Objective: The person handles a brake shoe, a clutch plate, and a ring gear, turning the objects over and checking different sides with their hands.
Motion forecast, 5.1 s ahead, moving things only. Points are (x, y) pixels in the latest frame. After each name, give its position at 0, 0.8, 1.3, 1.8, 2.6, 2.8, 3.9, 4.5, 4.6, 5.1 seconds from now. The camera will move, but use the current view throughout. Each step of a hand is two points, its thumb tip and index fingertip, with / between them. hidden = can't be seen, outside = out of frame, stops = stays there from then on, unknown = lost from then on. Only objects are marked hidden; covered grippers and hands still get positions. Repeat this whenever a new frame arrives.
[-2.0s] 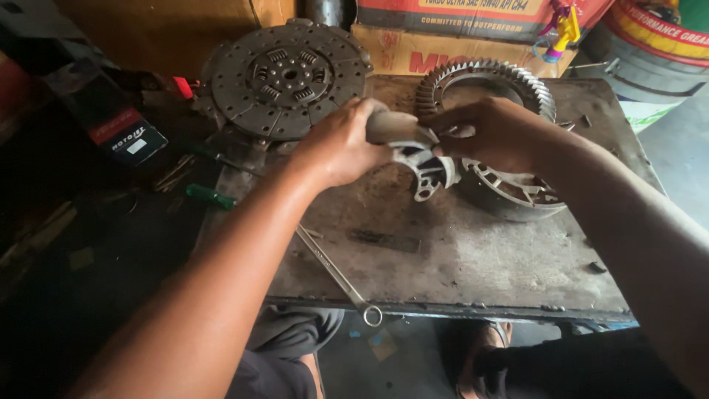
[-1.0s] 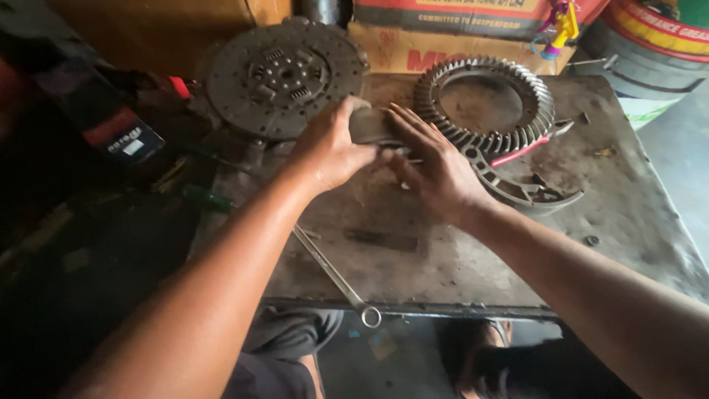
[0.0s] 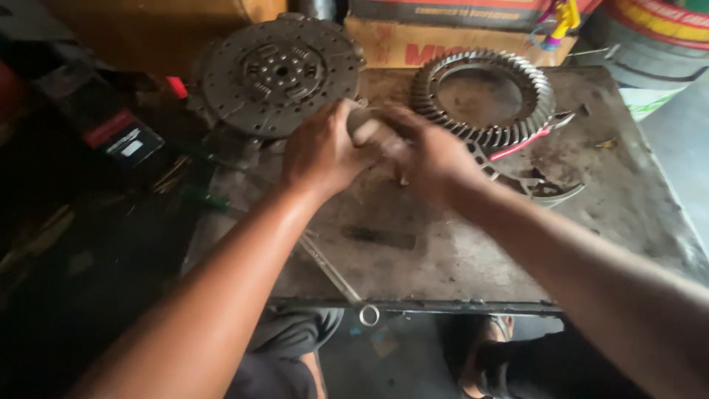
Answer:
left hand: (373, 145)/(355, 107) (377, 135)/(352, 106) (375, 140)/(352, 104) (379, 146)/(347, 107) (372, 150)/(347, 107) (376, 147)/(351, 107) (373, 152)/(352, 106) (373, 139)/(345, 111) (361, 129)/(347, 111) (361, 156)/(343, 109)
right hand: (372, 139)/(376, 119) (380, 118)/(381, 115) (361, 156)/(388, 96) (375, 159)/(397, 107) (414, 129)/(401, 131) (398, 130)/(398, 123) (345, 165)/(366, 100) (382, 122)/(392, 111) (353, 158)/(374, 102) (349, 171)/(367, 113)

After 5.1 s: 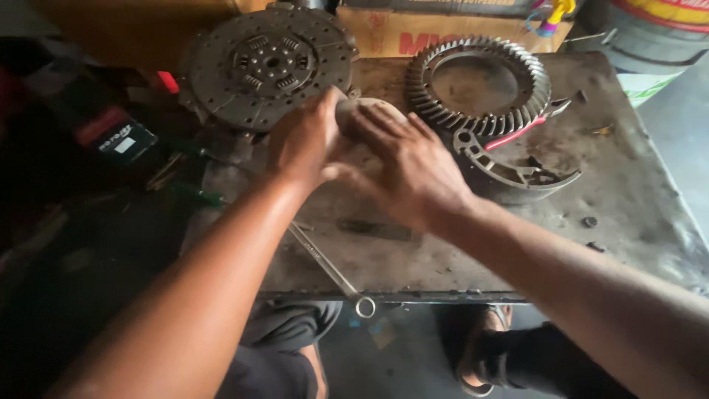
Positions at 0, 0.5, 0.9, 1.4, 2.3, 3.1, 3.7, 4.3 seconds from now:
left hand: (355, 152)/(335, 105) (367, 147)/(333, 106) (361, 142)/(334, 106) (366, 141)/(337, 104) (375, 142)/(337, 100) (365, 140)/(339, 99) (364, 140)/(336, 93) (372, 140)/(338, 98)
right hand: (341, 166)/(359, 107) (361, 141)/(376, 95) (356, 140)/(368, 91) (376, 119)/(384, 116) (375, 111)/(383, 106) (375, 111)/(399, 99) (357, 153)/(374, 97) (373, 125)/(402, 102)

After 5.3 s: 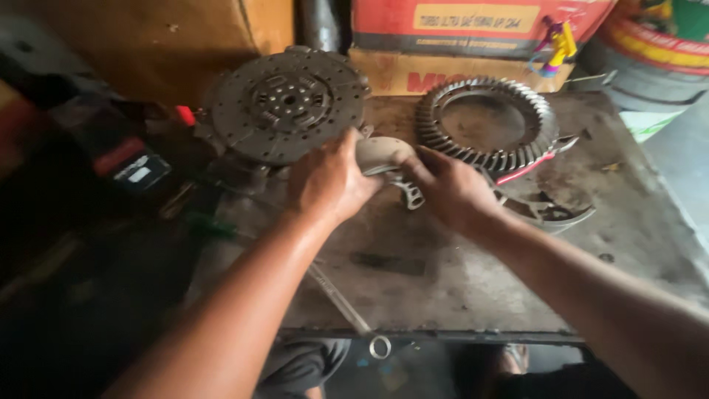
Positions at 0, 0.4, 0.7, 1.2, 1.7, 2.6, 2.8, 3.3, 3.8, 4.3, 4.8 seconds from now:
curved metal brake shoe with grey lining: (384, 161) (373, 161) (374, 159) (374, 160) (369, 159) (370, 158) (369, 160) (374, 166) (384, 160) (379, 163) (372, 162)
left hand: (391, 172)/(353, 139) (382, 174)/(349, 139) (378, 170)/(347, 138) (374, 174)/(345, 144) (388, 168)/(348, 131) (381, 176)/(353, 121) (379, 176)/(354, 116) (382, 175)/(350, 118) (382, 169)/(354, 106) (386, 180)/(358, 113) (382, 187)/(357, 104)
right hand: (397, 166)/(412, 148) (374, 181)/(393, 138) (371, 177)/(394, 137) (373, 177)/(394, 137) (379, 176)/(397, 141) (367, 166)/(388, 139) (366, 189)/(371, 145) (385, 163)/(394, 145) (396, 167)/(406, 150) (385, 174)/(394, 143) (373, 188)/(386, 137)

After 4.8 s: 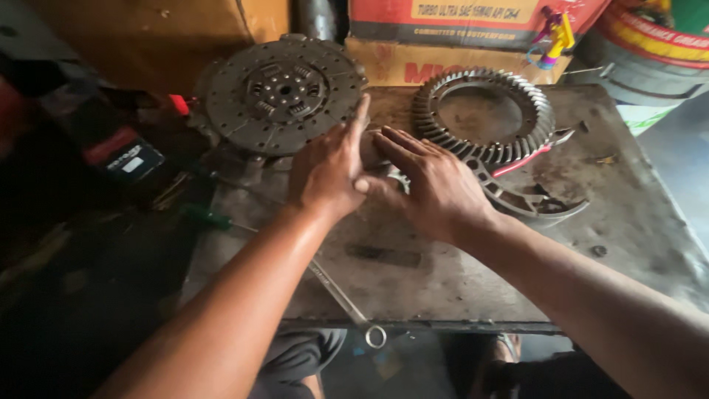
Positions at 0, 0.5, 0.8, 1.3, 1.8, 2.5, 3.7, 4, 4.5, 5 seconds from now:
curved metal brake shoe with grey lining: (373, 154) (376, 157) (372, 155) (379, 159) (375, 155) (395, 157) (391, 161) (388, 163) (393, 164) (400, 158)
left hand: (383, 179)/(360, 94) (379, 176)/(351, 89) (369, 183)/(358, 81) (386, 162)/(355, 81) (379, 180)/(352, 76) (419, 172)/(384, 124) (407, 178)/(387, 132) (407, 170)/(389, 119) (423, 160)/(411, 110) (416, 160)/(412, 110)
right hand: (374, 179)/(388, 129) (375, 185)/(380, 131) (367, 196)/(387, 127) (364, 187)/(373, 140) (379, 152)/(384, 127) (421, 163)/(416, 137) (436, 122)/(423, 113) (412, 147)/(394, 122) (424, 150)/(403, 133) (435, 143)/(412, 117)

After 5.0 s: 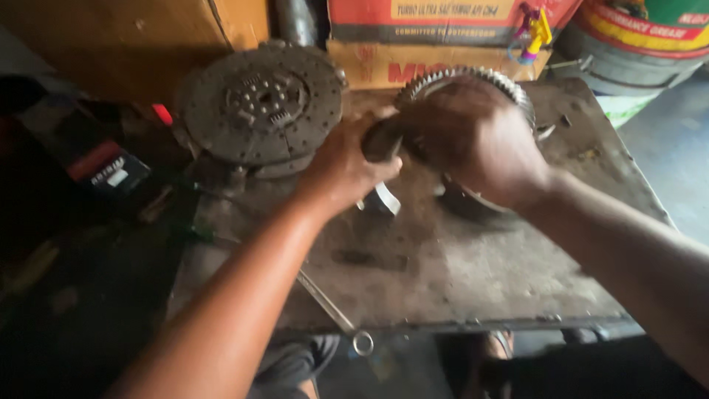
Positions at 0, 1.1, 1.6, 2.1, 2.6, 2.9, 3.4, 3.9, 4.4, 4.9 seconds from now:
curved metal brake shoe with grey lining: (381, 157) (376, 158) (373, 162) (370, 168) (368, 165) (363, 163) (366, 167) (366, 175) (361, 165) (359, 157)
left hand: (397, 159)/(391, 108) (391, 164)/(390, 109) (387, 157)/(386, 108) (389, 160)/(380, 106) (382, 157)/(374, 101) (380, 160)/(363, 102) (382, 164)/(378, 110) (378, 160)/(372, 114) (369, 159)/(362, 120) (373, 160)/(361, 117)
right hand: (413, 143)/(388, 117) (388, 160)/(369, 145) (398, 142)/(376, 138) (395, 149)/(375, 139) (388, 152)/(364, 142) (389, 159)/(367, 126) (391, 152)/(360, 136) (365, 147)/(345, 143) (360, 135)/(350, 134) (381, 140)/(354, 141)

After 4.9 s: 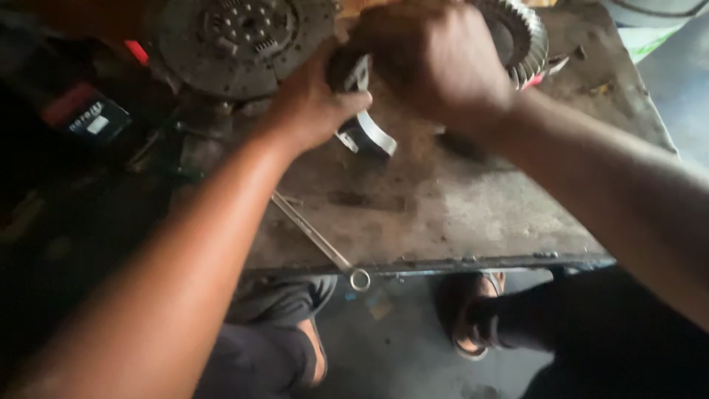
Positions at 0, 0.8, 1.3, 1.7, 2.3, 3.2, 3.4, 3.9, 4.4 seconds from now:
left hand: (368, 102)/(355, 53) (366, 102)/(354, 59) (369, 104)/(358, 62) (366, 94)/(352, 50) (368, 96)/(360, 47) (367, 105)/(356, 42) (369, 103)/(359, 37) (376, 102)/(372, 43) (375, 102)/(365, 56)
right hand: (376, 74)/(345, 75) (377, 72)/(353, 53) (378, 74)/(355, 50) (373, 57)/(347, 41) (377, 60)/(348, 51) (374, 88)/(347, 72) (364, 86)/(335, 80) (382, 60)/(371, 58) (378, 64)/(365, 57)

